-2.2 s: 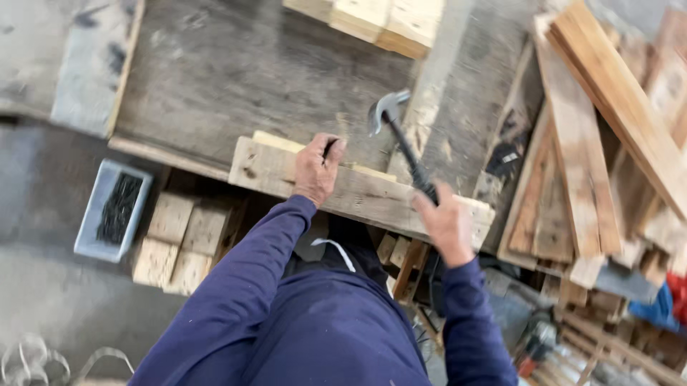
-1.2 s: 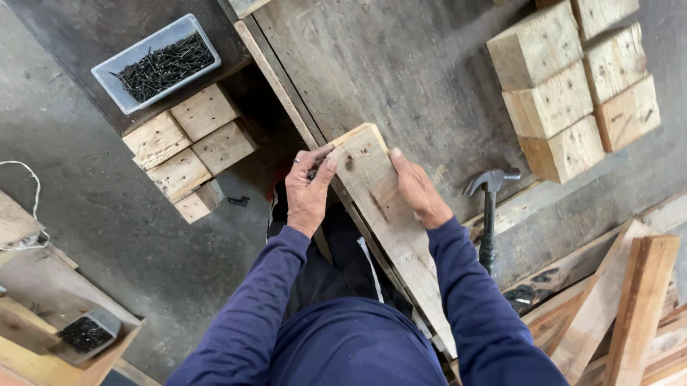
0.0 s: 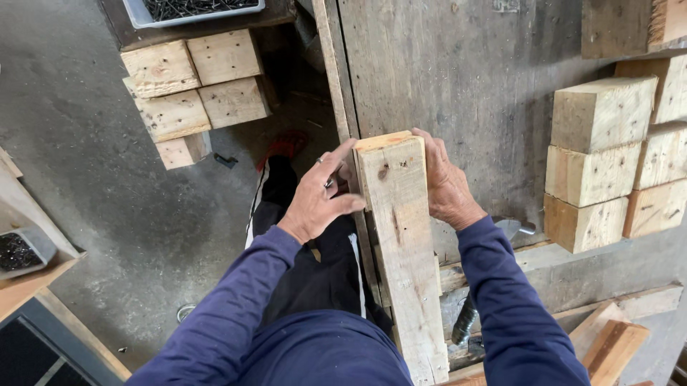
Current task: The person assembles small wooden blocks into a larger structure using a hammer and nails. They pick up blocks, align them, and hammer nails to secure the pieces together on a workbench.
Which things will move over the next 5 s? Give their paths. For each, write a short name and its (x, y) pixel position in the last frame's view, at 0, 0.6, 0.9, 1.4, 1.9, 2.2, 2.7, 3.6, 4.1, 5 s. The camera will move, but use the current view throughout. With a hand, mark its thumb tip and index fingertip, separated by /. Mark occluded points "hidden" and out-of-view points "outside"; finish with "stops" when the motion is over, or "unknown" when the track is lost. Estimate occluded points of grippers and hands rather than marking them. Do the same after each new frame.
left hand: (368, 209)/(353, 146) (373, 181)/(367, 154) (372, 178)/(368, 152) (371, 180)/(371, 151) (367, 176)/(365, 149) (369, 169)/(363, 141) (369, 163)/(360, 138) (375, 160)/(365, 139) (379, 158)/(375, 143) (377, 161)/(374, 143)
right hand: (394, 192)/(417, 128) (392, 196)/(417, 130) (391, 195)/(417, 129) (394, 188)/(416, 127) (394, 191)/(417, 129) (423, 189)/(429, 136) (374, 287)/(439, 261) (415, 228)/(444, 202) (416, 178)/(412, 161) (421, 184)/(415, 149)

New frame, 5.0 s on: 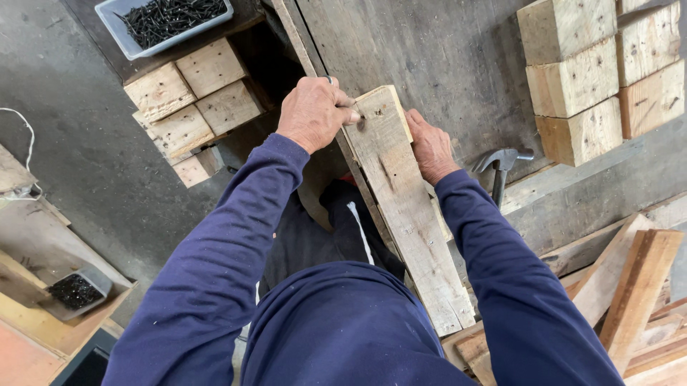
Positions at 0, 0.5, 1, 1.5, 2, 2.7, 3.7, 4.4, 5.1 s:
claw hammer with black grip: (499, 184) (499, 184) (508, 205) (325, 257) (324, 250) (327, 231) (373, 222) (380, 223) (387, 235)
pale plank with three blocks attached: (410, 209) (411, 214) (411, 215) (414, 224) stops
small bunch of black nails: hidden hidden hidden hidden hidden hidden (311, 114) (358, 130) (381, 123)
left hand: (357, 119)/(352, 103) (355, 117)/(353, 93) (353, 113)/(351, 100) (354, 116)/(350, 102) (351, 113)/(349, 95) (349, 116)/(345, 96) (318, 80)/(332, 92) (372, 113)/(371, 114) (394, 138)/(397, 128)
right hand: (409, 135)/(394, 103) (420, 152)/(432, 117) (491, 214)/(510, 214) (308, 270)/(297, 273) (293, 224)/(283, 230) (315, 191)/(303, 191) (332, 232)/(335, 237) (336, 240)/(334, 235) (346, 247)/(344, 251)

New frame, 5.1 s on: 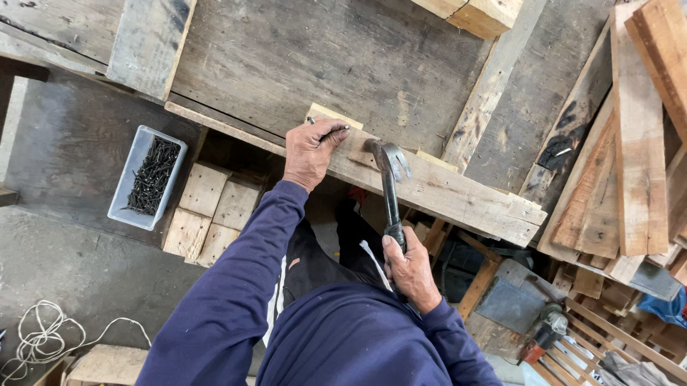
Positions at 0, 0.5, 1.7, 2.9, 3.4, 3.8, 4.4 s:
claw hammer with black grip: (392, 209) (388, 196) (558, 251) (389, 187) (411, 214) (397, 210) (384, 212)
small bunch of black nails: (331, 132) (334, 133) hidden hidden (292, 178) (306, 145) (315, 143)
left hand: (348, 134)/(345, 124) (348, 136)/(346, 127) (306, 84)/(296, 87) (294, 91)/(269, 76) (279, 153)/(285, 157) (297, 150)/(306, 144) (326, 143)/(324, 131)
right hand: (386, 237)/(388, 242) (386, 231)/(389, 236) (450, 253)/(440, 226) (384, 217)/(384, 229) (405, 242)/(396, 253) (390, 237)/(388, 247) (375, 237)/(376, 244)

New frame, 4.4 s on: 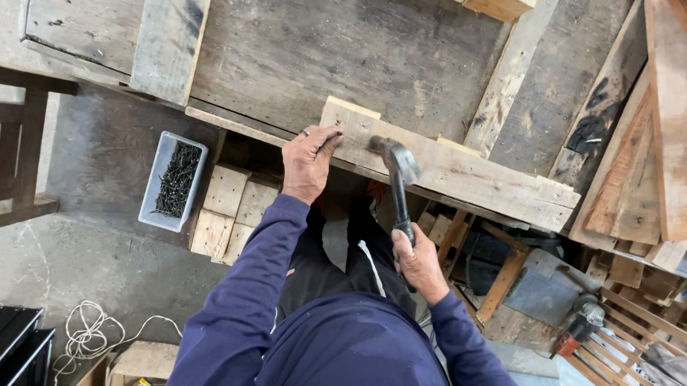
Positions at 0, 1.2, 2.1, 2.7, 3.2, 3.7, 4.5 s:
claw hammer with black grip: (403, 206) (393, 204) (400, 201) (383, 195) (378, 200) (376, 195) (568, 85)
left hand: (341, 140)/(338, 128) (346, 139)/(342, 130) (323, 166)/(321, 75) (326, 156)/(336, 85) (332, 135)/(339, 88) (329, 160)/(336, 84) (333, 170)/(331, 84)
right hand: (394, 232)/(396, 239) (391, 239)/(392, 245) (405, 243)/(406, 248) (408, 228)/(411, 232) (398, 228)/(404, 238) (388, 224)/(394, 235) (550, 132)/(573, 114)

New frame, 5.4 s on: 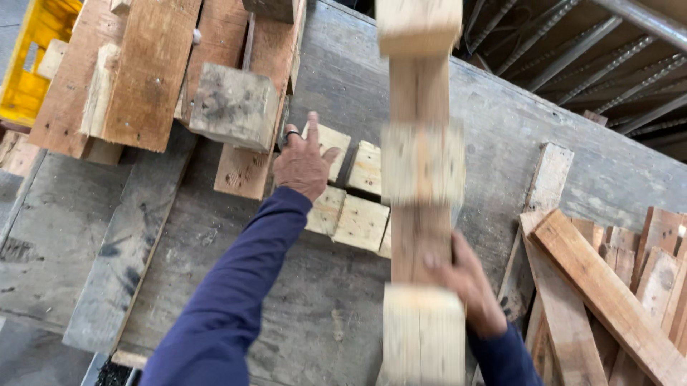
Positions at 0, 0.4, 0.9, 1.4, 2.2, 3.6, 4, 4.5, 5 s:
pale plank with three blocks attached: (422, 182) (355, 63) (339, 53) (334, 45) (330, 36) hidden hidden hidden hidden
pale wooden block: (323, 211) (323, 211) (323, 211) (323, 211) (323, 211) (252, 346) (243, 345) (252, 351) (252, 351)
pale wooden block: (361, 223) (361, 223) (361, 223) (361, 223) (361, 223) (303, 351) (305, 348) outside outside
wooden block with tan side: (402, 244) (402, 244) (402, 244) (402, 244) (402, 244) (348, 366) (344, 372) outside outside
pale wooden block with nail marks: (327, 150) (339, 185) (334, 197) (335, 211) (332, 218) stops
left hand: (334, 149)/(306, 114) (332, 168)/(322, 152) (328, 191)/(310, 178) (329, 214)/(299, 198) (326, 176)/(310, 180) (277, 366)/(263, 316) (288, 385)/(301, 319) outside/(353, 363) outside/(350, 364)
right hand: (428, 265)/(437, 231) (368, 81)/(365, 72) (335, 96)/(342, 94) (326, 110)/(338, 114) (333, 74)/(347, 54) outside/(362, 349) outside/(352, 348) outside outside

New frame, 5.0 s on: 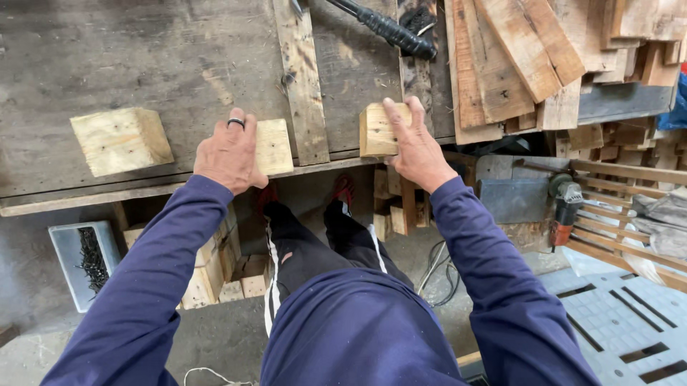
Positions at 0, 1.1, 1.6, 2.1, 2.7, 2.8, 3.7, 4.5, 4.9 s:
pale wooden block: (120, 140) (120, 140) (143, 157) (121, 162) stops
pale and brown wooden plank: (531, 43) (531, 43) (531, 43) (531, 43) (531, 43) (531, 43) (531, 43) (531, 43) outside
left hand: (262, 179)/(248, 119) (148, 191)/(82, 108) (132, 180)/(113, 119) (140, 206)/(69, 132) (362, 122)/(368, 130) (395, 112)/(400, 121) (397, 76)/(405, 85) (370, 77)/(373, 75) outside
right hand: (396, 158)/(387, 101) (260, 189)/(243, 126) (290, 167)/(260, 116) (281, 176)/(256, 117) (413, 95)/(422, 69) (477, 50)/(494, 19) outside outside (571, 22)/outside

